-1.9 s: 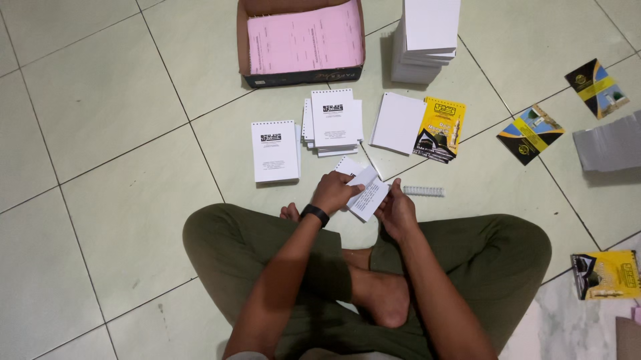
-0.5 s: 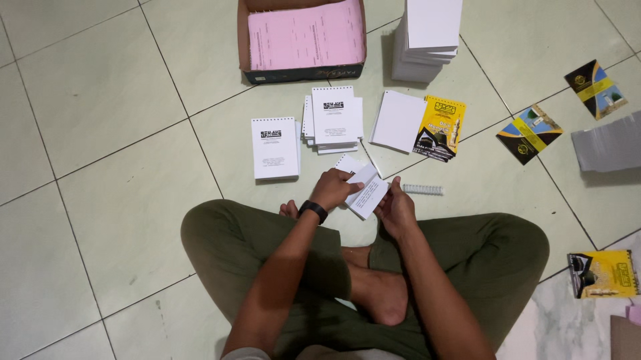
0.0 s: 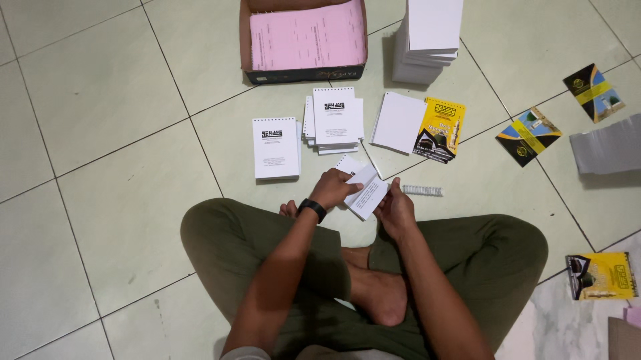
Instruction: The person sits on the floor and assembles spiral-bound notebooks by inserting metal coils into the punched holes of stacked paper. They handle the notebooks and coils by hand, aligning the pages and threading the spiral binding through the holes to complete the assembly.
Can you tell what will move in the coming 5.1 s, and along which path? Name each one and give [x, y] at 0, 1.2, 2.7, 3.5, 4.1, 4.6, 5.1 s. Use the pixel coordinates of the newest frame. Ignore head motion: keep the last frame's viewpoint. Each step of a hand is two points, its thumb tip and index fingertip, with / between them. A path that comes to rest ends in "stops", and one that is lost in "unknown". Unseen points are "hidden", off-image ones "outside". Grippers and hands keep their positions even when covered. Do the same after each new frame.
right hand: [399, 176]/[378, 187] [399, 177]/[377, 185] [395, 178]/[376, 185] [370, 196]/[381, 177] [381, 201]/[381, 175] [383, 193]/[378, 176] [388, 189]/[380, 177]

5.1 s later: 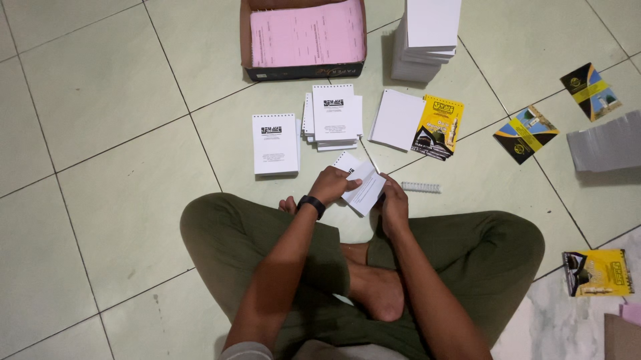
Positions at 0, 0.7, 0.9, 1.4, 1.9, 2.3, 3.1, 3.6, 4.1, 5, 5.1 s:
white punched page stack with black logo: [366, 196] [367, 197] [367, 197] [368, 197] [383, 177] [335, 102] [329, 114] stops
white punched page stack with black logo: [355, 169] [355, 170] [355, 169] [357, 170] [327, 185] [319, 190] [317, 182] [356, 196] [361, 172] [349, 176] [350, 176]
left hand: [358, 184]/[353, 184] [359, 185]/[354, 184] [358, 185]/[354, 184] [362, 183]/[358, 181] [318, 188]/[315, 179] [309, 193]/[307, 188] [306, 186]/[306, 180] [357, 237]/[355, 209] [351, 181]/[350, 169] [341, 173]/[336, 171] [341, 174]/[337, 172]
right hand: [385, 185]/[378, 172] [378, 187]/[382, 174] [378, 188]/[380, 174] [373, 191]/[385, 177] [404, 186]/[412, 179] [357, 104]/[357, 84] [358, 103]/[370, 104] [363, 196]/[360, 179] [375, 182]/[376, 169] [361, 191]/[365, 170] [362, 192]/[366, 170]

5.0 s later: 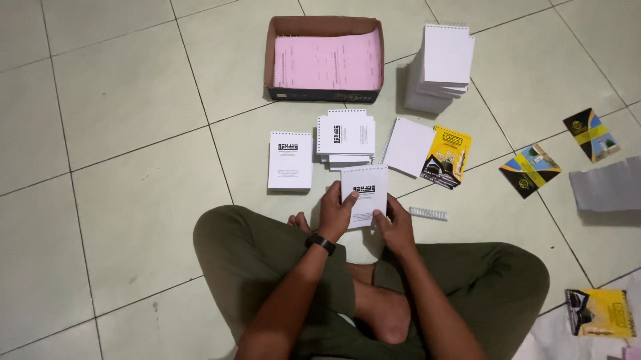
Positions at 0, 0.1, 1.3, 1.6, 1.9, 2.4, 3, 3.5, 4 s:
white punched page stack with black logo: [364, 195] [364, 195] [370, 190] [382, 220] [390, 242] [393, 261] [369, 241] [347, 126] [346, 129]
left hand: [356, 192]/[352, 190] [356, 192]/[352, 190] [356, 192]/[356, 186] [364, 217]/[367, 205] [373, 239]/[378, 224] [374, 261]/[379, 240] [356, 235]/[356, 230] [290, 181]/[296, 162] [294, 175]/[301, 157]
right hand: [374, 211]/[379, 191] [375, 212]/[380, 191] [377, 205]/[381, 192] [395, 246]/[404, 212] [407, 271]/[413, 234] [426, 269]/[454, 215] [386, 253]/[382, 238] [354, 131]/[368, 116] [356, 134]/[374, 121]

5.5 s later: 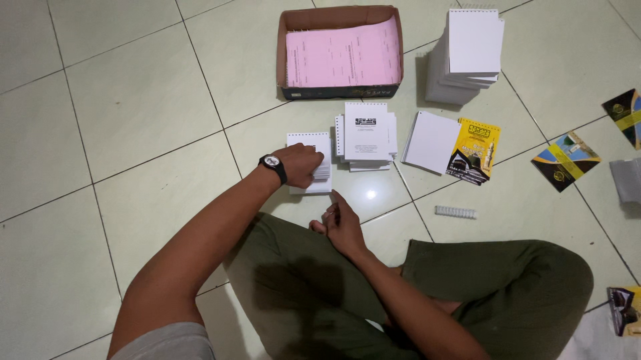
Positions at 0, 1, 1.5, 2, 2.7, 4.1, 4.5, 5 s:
white punched page stack with black logo: [311, 160] [310, 161] [310, 161] [310, 162] [310, 158] [371, 200] [396, 200] [394, 200]
left hand: [309, 179]/[311, 166] [310, 180]/[309, 169] [311, 180]/[310, 168] [311, 180]/[310, 170] [313, 186]/[314, 172] [360, 200]/[354, 178] [387, 215]/[376, 188] [384, 214]/[374, 191]
right hand: [331, 215]/[332, 193] [333, 216]/[335, 190] [330, 216]/[333, 188] [331, 215]/[332, 192] [344, 161]/[322, 172] [394, 214]/[393, 195] [414, 218]/[414, 197] [407, 216]/[406, 209]

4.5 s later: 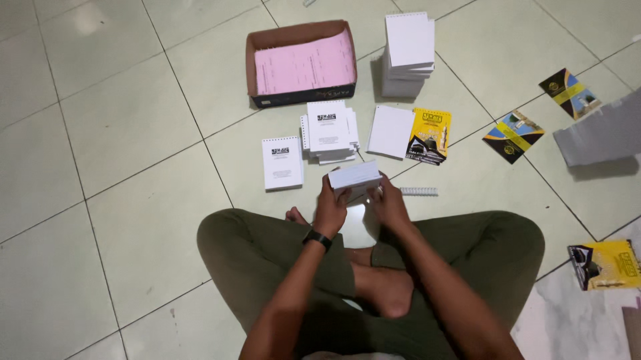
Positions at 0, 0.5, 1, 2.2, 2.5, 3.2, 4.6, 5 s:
left hand: [346, 192]/[335, 169] [348, 194]/[338, 175] [345, 198]/[338, 179] [366, 204]/[361, 194] [363, 201]/[359, 190] [362, 190]/[362, 177] stops
right hand: [373, 193]/[372, 175] [370, 194]/[369, 189] [372, 196]/[371, 194] [384, 176]/[383, 183] [398, 169]/[379, 184] [392, 185]/[378, 193] [387, 177]/[376, 188] [387, 178]/[376, 188]

